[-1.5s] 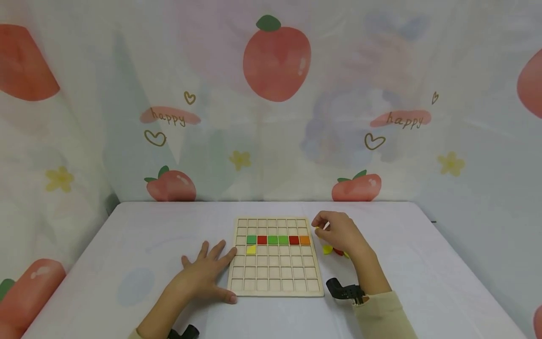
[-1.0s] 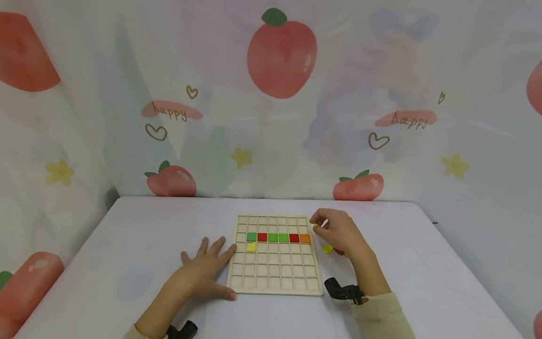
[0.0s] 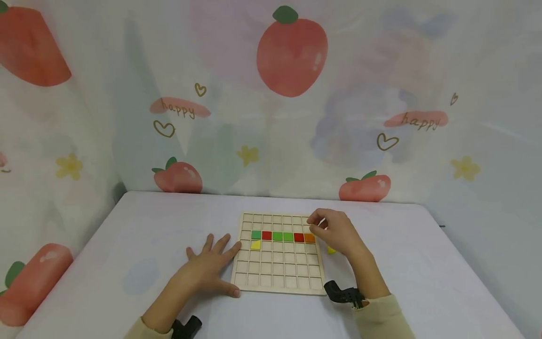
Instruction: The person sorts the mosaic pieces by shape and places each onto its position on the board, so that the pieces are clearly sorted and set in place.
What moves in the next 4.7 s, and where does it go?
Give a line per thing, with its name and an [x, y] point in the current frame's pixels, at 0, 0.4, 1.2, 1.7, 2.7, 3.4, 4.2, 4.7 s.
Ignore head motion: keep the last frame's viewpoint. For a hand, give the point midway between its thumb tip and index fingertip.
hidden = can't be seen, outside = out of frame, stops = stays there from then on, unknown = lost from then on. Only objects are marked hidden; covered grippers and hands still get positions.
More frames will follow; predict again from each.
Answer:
yellow quarter-circle mosaic piece: [321, 222] [303, 229] [287, 223] [279, 228] [275, 234] [266, 244] stops
right hand: [318, 226] [306, 229] [287, 224] [283, 230] [278, 237] [275, 240] [274, 244] [274, 246]

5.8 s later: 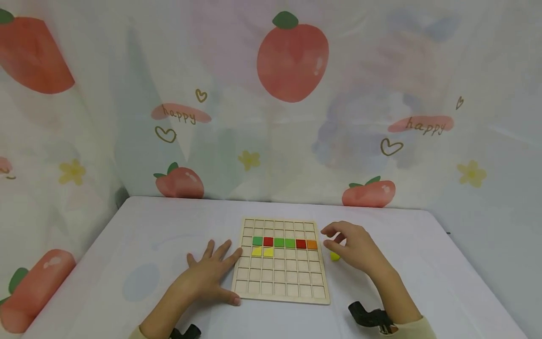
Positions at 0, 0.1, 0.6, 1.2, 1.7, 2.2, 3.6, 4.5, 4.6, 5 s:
yellow quarter-circle mosaic piece: [351, 248] [351, 248] [351, 248] [351, 248] [351, 248] [350, 247] [356, 250] [349, 238] [347, 236] [338, 232]
right hand: [332, 238] [337, 238] [357, 237] [363, 240] [360, 244] [357, 248] [361, 253] [352, 237] [351, 236] [341, 233]

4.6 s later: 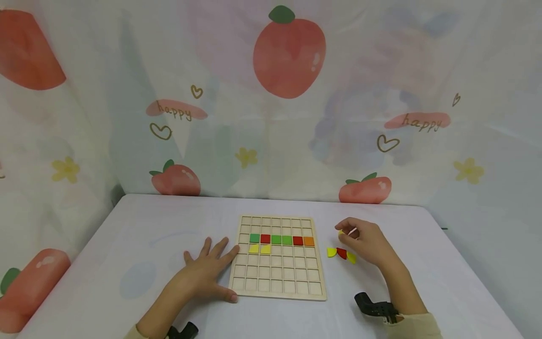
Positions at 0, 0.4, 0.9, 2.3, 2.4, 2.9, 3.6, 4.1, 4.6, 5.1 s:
yellow quarter-circle mosaic piece: [344, 233] [335, 229] [322, 226] [292, 235] [291, 236] [287, 240] [279, 248] stops
right hand: [347, 232] [338, 230] [324, 228] [298, 235] [297, 236] [293, 240] [286, 246] stops

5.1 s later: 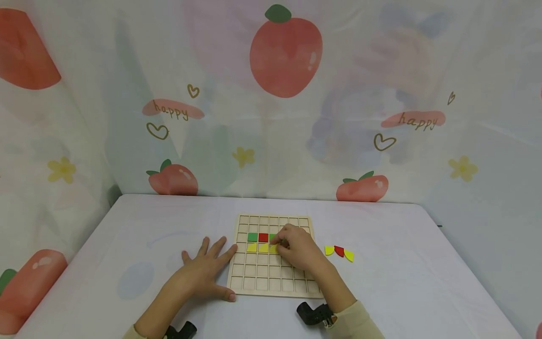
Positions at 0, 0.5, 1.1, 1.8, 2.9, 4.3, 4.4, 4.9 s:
right hand: [284, 244] [284, 247] [283, 249] [284, 248] [310, 230] [337, 224] [337, 224] [338, 233]

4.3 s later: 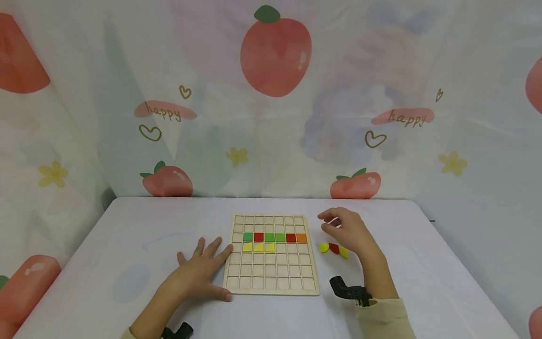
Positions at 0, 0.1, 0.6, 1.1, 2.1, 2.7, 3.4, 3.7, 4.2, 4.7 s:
yellow quarter-circle mosaic piece: [324, 248] [324, 248] [324, 248] [324, 248] [322, 244] [317, 235] [310, 232] [306, 233] [299, 238] [293, 240]
right hand: [330, 221] [331, 221] [331, 230] [330, 241] [331, 244] [323, 233] [319, 232] [314, 232] [308, 236] [304, 238]

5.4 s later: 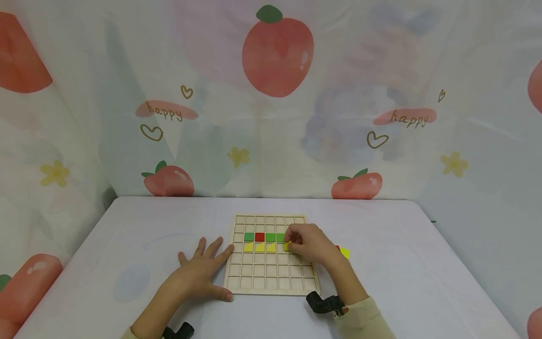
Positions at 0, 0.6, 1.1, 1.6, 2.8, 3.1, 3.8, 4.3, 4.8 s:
right hand: [297, 244] [292, 245] [290, 247] [290, 249] [316, 234] [321, 232] [333, 228] [339, 236] [343, 250]

